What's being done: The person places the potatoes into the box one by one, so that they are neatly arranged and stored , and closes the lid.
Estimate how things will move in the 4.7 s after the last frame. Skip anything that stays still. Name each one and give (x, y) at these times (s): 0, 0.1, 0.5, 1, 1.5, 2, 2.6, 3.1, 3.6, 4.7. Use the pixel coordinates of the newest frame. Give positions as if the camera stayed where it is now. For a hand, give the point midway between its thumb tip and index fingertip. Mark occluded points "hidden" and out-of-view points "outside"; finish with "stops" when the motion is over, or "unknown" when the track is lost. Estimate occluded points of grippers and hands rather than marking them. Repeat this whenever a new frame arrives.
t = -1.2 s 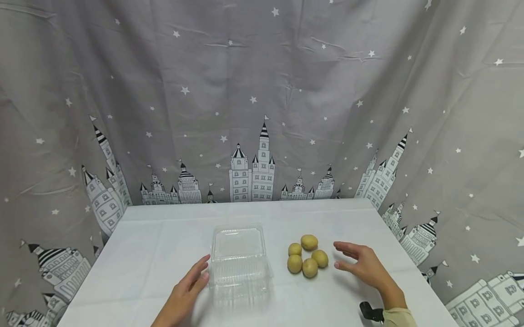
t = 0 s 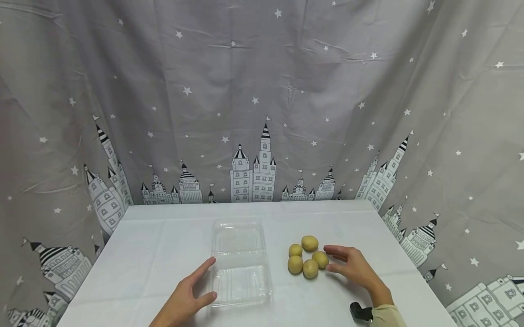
small yellow potato: (320, 260) (320, 260) (320, 260) (324, 260) (328, 255) (324, 254) (302, 252) (280, 249) (258, 260) (227, 286)
right hand: (315, 256) (313, 256) (311, 257) (315, 256) (319, 253) (315, 252) (295, 249) (272, 247) (250, 257) (217, 283)

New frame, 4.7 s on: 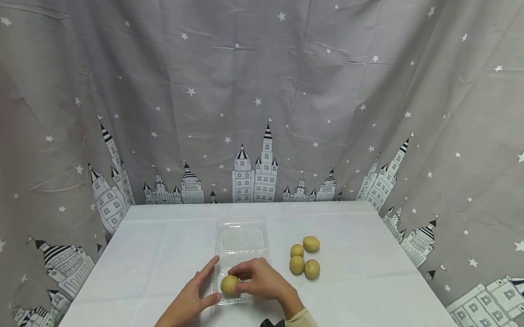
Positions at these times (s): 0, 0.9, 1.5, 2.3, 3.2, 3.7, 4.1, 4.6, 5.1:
right hand: (219, 282) (216, 287) (218, 286) (239, 270) (263, 267) (282, 269) (293, 267) (304, 266) (310, 262)

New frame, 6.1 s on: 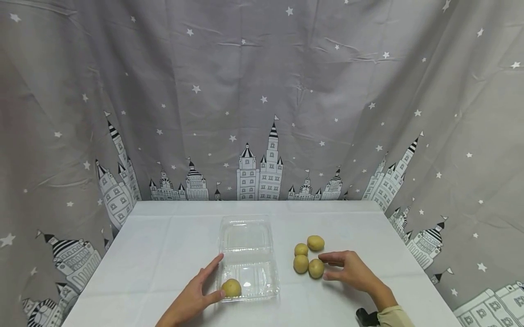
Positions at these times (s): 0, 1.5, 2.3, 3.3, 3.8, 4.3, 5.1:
small yellow potato: (316, 268) (319, 267) (319, 272) (308, 268) (297, 263) (283, 260) (259, 262)
right hand: (310, 266) (309, 264) (309, 269) (299, 266) (287, 260) (273, 257) (249, 258)

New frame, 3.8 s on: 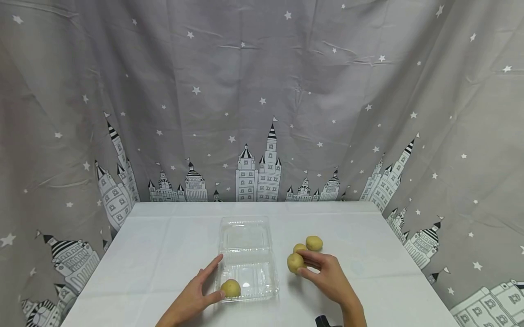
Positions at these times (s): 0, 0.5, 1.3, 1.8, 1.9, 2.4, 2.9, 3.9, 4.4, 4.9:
small yellow potato: (296, 263) (282, 259) (258, 262) (249, 263) (247, 263) (239, 264) (231, 269) stops
right hand: (286, 260) (272, 257) (248, 258) (239, 259) (238, 260) (230, 260) (221, 267) (219, 267) (224, 266) (232, 264)

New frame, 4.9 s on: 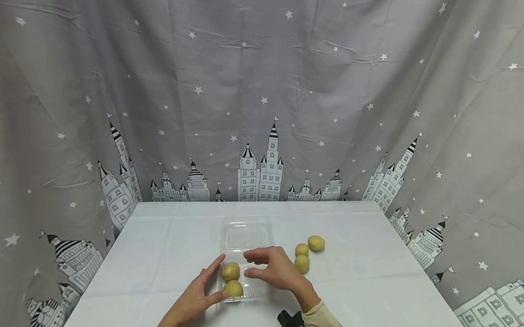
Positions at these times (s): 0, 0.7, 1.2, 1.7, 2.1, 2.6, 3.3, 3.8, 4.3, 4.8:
right hand: (234, 263) (264, 264) (286, 266) (305, 264) (313, 261) (318, 257) (318, 253) (316, 247) (314, 243) (310, 242)

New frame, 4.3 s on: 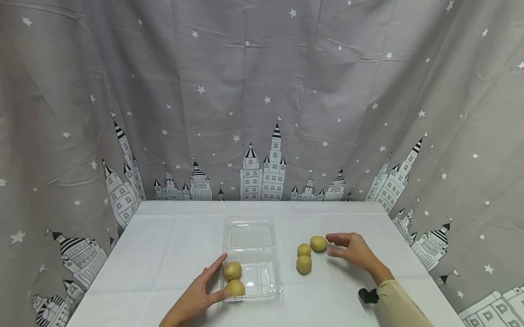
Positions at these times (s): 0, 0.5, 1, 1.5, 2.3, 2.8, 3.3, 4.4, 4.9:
small yellow potato: (318, 243) (318, 243) (318, 243) (321, 243) (330, 245) (327, 245) (323, 245) (307, 252) (295, 256)
right hand: (316, 244) (312, 242) (310, 242) (312, 242) (323, 244) (319, 244) (314, 244) (298, 250) (287, 254)

